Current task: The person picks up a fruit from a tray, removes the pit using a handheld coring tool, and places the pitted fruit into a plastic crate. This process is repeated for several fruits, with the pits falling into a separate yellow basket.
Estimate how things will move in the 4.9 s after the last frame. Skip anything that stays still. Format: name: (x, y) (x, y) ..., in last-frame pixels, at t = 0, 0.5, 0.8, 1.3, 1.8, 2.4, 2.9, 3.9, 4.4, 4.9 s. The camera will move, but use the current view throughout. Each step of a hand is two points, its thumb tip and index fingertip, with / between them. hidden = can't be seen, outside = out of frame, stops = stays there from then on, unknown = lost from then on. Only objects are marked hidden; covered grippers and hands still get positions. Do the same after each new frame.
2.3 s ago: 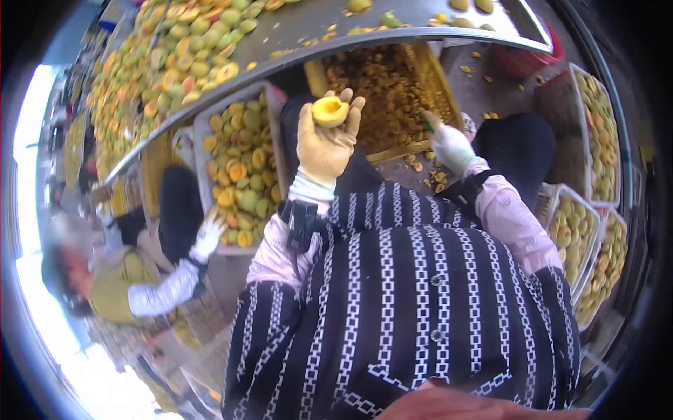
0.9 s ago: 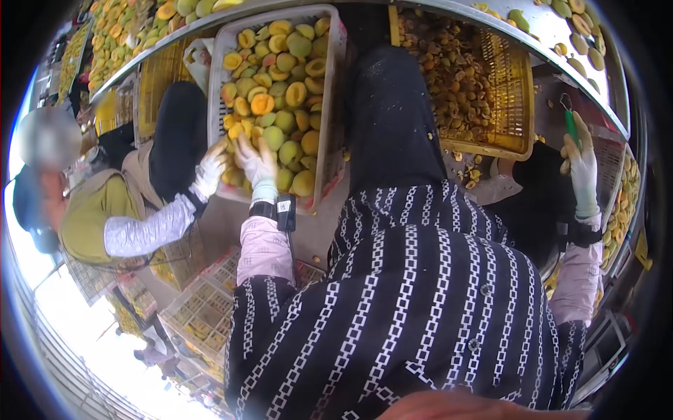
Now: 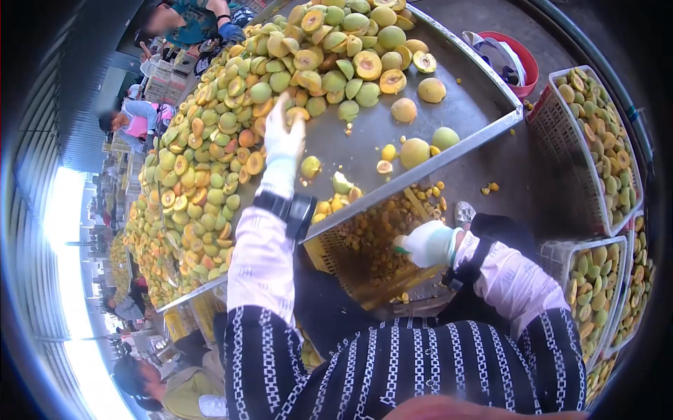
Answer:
green-handled coring tool: (401, 250) (405, 242) (397, 239) (315, 336) (301, 354) (373, 272) (333, 342) (358, 318) (349, 327) (354, 344)
yellow peach half: (298, 117) (303, 119) (272, 209) (285, 317) (304, 344) (299, 299) (317, 323) (335, 319) (337, 315) (341, 319)
left hand: (298, 118)/(283, 97) (309, 116)/(299, 113) (252, 208)/(267, 187) (253, 314)/(274, 296) (296, 347)/(295, 323) (271, 299)/(287, 284) (285, 321)/(303, 302) (310, 303)/(338, 302) (311, 298)/(339, 301) (331, 299)/(352, 310)
right hand: (418, 256)/(407, 248) (425, 246)/(413, 239) (408, 247)/(399, 233) (328, 344)/(305, 327) (301, 359)/(288, 344) (366, 288)/(373, 266) (341, 349)/(333, 334) (366, 332)/(366, 319) (356, 349)/(358, 337) (353, 361)/(359, 357)

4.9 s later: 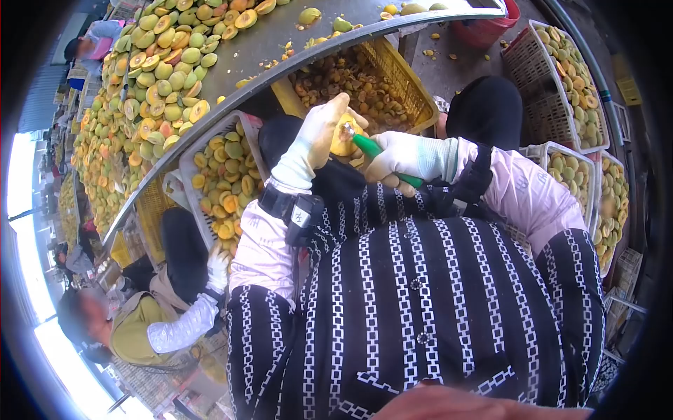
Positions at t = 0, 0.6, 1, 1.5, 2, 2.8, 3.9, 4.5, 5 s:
green-handled coring tool: (372, 149) (372, 156) (370, 140) (368, 137) (375, 137) (370, 136) (396, 89) (377, 88) (408, 102)
yellow peach half: (345, 135) (345, 143) (352, 124) (349, 114) (355, 117) (344, 111) (342, 104) (360, 108) (354, 121)
left hand: (342, 93)/(360, 122) (345, 104)/(368, 134) (334, 97)/(351, 101) (324, 95)/(340, 88) (331, 92)/(357, 91) (320, 100)/(327, 83) (314, 89)/(340, 88) (332, 108)/(355, 89) (359, 133)/(345, 97)
right hand: (372, 178)/(376, 175) (374, 185)/(376, 185) (369, 166)/(372, 170) (367, 165)/(380, 170) (373, 165)/(386, 166) (368, 163)/(377, 166) (387, 100)/(392, 109) (370, 108)/(369, 93) (400, 113)/(398, 90)

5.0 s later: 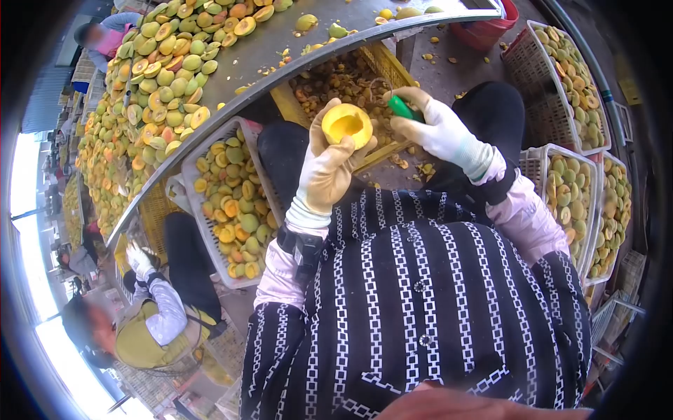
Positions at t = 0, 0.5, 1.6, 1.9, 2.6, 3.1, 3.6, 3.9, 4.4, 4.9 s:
green-handled coring tool: (400, 107) (389, 125) (452, 80) (448, 74) (424, 69) (417, 61) (423, 59) (421, 60) (417, 61) (414, 61)
yellow peach half: (346, 127) (352, 132) (248, 257) (219, 228) hidden hidden hidden hidden hidden hidden
left hand: (350, 139)/(337, 103) (363, 143)/(341, 108) (238, 256)/(237, 252) (223, 221)/(214, 225) (212, 178)/(197, 177) (198, 190)/(194, 192) (198, 183)/(194, 184) (203, 186)/(197, 182) (207, 180)/(198, 179) (210, 172)/(198, 175)
right hand: (392, 118)/(390, 95) (383, 138)/(377, 111) (441, 69)/(428, 69) (439, 65)/(426, 65) (420, 60)/(411, 65) (414, 55)/(405, 61) (422, 56)/(411, 60) (421, 57)/(409, 60) (416, 56)/(406, 61) (413, 55)/(403, 60)

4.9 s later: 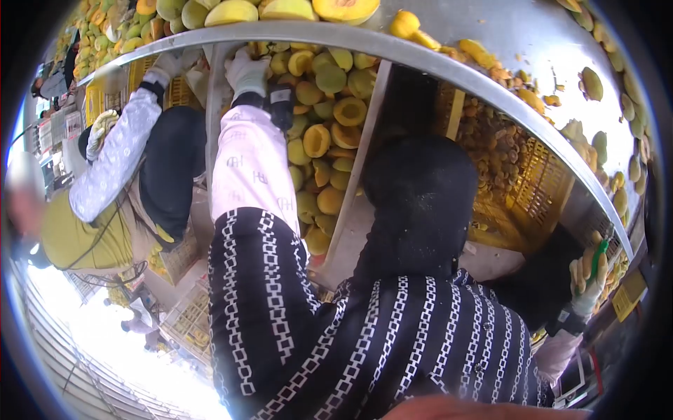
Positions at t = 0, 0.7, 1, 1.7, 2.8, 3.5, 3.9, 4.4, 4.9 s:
green-handled coring tool: (598, 253) (610, 280) (611, 293) (603, 296) (558, 364) (554, 346) (543, 334) (535, 319) (532, 316)
yellow peach half: hidden outside outside (485, 26) (499, 174) (506, 200) (498, 200) (483, 180) (478, 181)
left hand: (268, 59)/(244, 51) (581, 36)/(571, 7) unknown
right hand: (603, 253)/(595, 232) (616, 282)/(610, 256) (615, 296)/(610, 275) (608, 301)/(608, 273) (546, 367)/(574, 357) (542, 352)/(557, 347) (529, 342)/(543, 340) (522, 334)/(534, 313) (521, 334)/(525, 318)

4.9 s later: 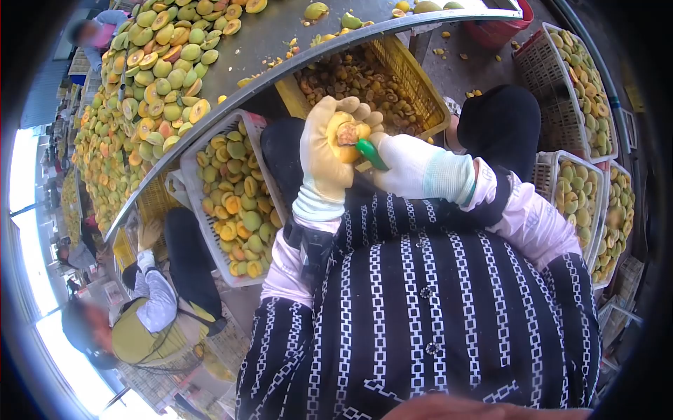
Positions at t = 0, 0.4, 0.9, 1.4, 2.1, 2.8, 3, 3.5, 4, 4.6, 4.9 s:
green-handled coring tool: (369, 152) (367, 130) (377, 155) (373, 159) (412, 127) (402, 117) (411, 140) (392, 124) (410, 125) (389, 141) (388, 134)
yellow peach half: (347, 136) (341, 119) (343, 139) (341, 137) (333, 122) (356, 137) (373, 147) (365, 140) (224, 172) (199, 193) (185, 191)
left hand: (316, 103)/(344, 102) (311, 109)/(330, 93) (317, 124)/(343, 107) (322, 124)/(338, 106) (295, 115)/(332, 99) (331, 120)/(351, 109) (364, 119)/(374, 105) (369, 122)/(363, 115) (212, 175)/(218, 169) (191, 206)/(193, 190) (188, 185)/(181, 186)
right hand: (379, 172)/(381, 162) (366, 157)/(378, 141) (377, 178)/(384, 179) (371, 181)/(378, 178) (397, 114)/(395, 128) (399, 119)/(394, 102) (404, 128)/(389, 133) (391, 133)/(391, 122) (398, 116)/(397, 108) (377, 135)/(382, 131) (377, 131)/(383, 127)

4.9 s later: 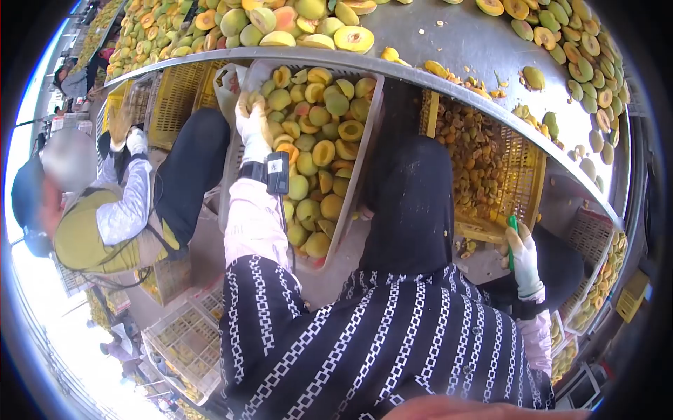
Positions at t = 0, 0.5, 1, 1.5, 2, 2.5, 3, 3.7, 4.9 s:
green-handled coring tool: (512, 236) (538, 195) (543, 218) (568, 226) (586, 226) (592, 285) (571, 296) (536, 283) (540, 274)
yellow peach half: hidden (542, 41) (542, 41) (552, 40) (546, 123) (545, 210) (532, 222) (506, 218) (506, 194)
left hand: (260, 100)/(247, 92) (264, 93)/(243, 88) (540, 35)/(537, 24) (583, 82)/(585, 63) (608, 132)/(611, 148) (606, 251)/(607, 240) (591, 258)/(590, 267) (568, 241)/(551, 262) (558, 213)/(543, 228)
right hand: (511, 229)/(508, 223) (541, 204)/(536, 199) (546, 230)/(543, 226) (571, 238)/(565, 234) (578, 241)/(587, 218) (579, 298)/(607, 283) (548, 314)/(582, 293) (516, 308)/(552, 280) (537, 290)/(535, 261)

